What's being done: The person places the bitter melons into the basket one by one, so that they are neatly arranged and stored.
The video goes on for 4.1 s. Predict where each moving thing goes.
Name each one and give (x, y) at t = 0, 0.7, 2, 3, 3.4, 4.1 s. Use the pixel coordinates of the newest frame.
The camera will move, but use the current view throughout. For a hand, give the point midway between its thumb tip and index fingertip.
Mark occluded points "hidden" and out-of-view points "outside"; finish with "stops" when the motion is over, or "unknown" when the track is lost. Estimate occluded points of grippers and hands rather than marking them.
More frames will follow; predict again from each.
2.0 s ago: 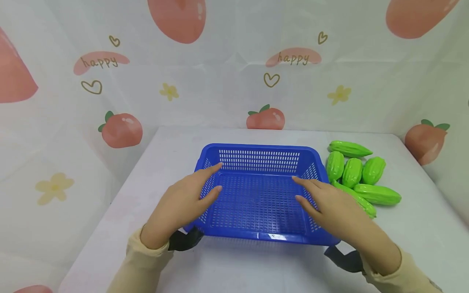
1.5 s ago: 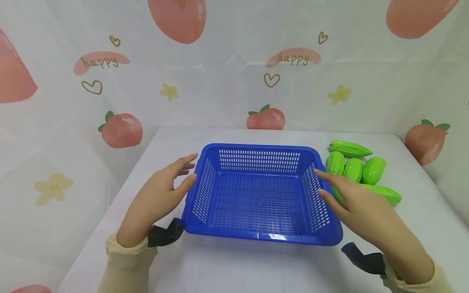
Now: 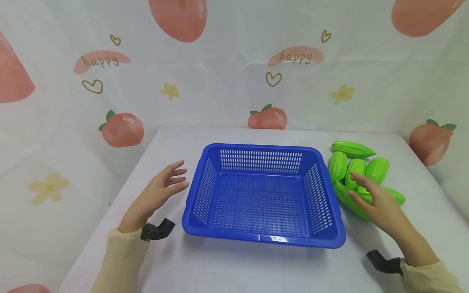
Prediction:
left hand: (183, 173) (193, 179) (194, 179) unknown
right hand: (350, 183) (354, 191) (356, 199) (359, 207) stops

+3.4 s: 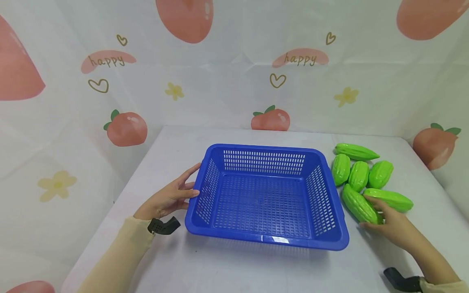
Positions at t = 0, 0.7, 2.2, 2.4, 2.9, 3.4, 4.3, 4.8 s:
green bitter melon: (361, 206) (362, 206) (372, 151) (360, 142) (314, 144) (274, 158) (245, 184) (235, 188)
right hand: (363, 211) (364, 211) (382, 148) (370, 138) (320, 132) (277, 141) (245, 167) (235, 171)

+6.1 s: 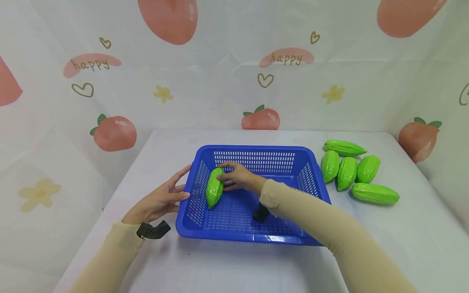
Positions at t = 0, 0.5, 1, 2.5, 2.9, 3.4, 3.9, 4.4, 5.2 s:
right hand: (215, 173) (213, 174) (211, 179) (211, 178) (218, 174) (237, 152) (294, 132) (372, 143) (385, 180)

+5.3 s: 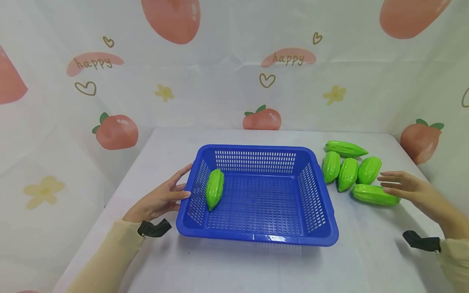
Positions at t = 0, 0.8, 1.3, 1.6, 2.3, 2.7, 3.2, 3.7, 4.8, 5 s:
green bitter melon: (376, 195) (373, 196) (371, 188) (367, 173) (334, 142) (296, 139) (254, 155) (243, 171) (232, 187) (231, 187)
right hand: (385, 184) (373, 196) (373, 186) (368, 171) (340, 136) (301, 127) (257, 144) (244, 159) (230, 174) (230, 175)

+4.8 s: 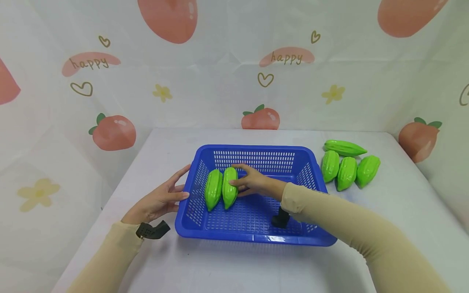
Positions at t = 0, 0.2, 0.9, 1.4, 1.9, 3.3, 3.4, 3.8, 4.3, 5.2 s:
right hand: (229, 174) (228, 175) (228, 175) (228, 176) (227, 175) (228, 175) (228, 175) (228, 174) (234, 168) (275, 138)

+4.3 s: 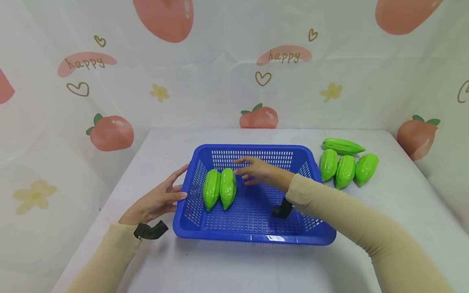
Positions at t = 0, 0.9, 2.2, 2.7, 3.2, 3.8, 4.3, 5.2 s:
right hand: (232, 168) (273, 137) (385, 139) unknown

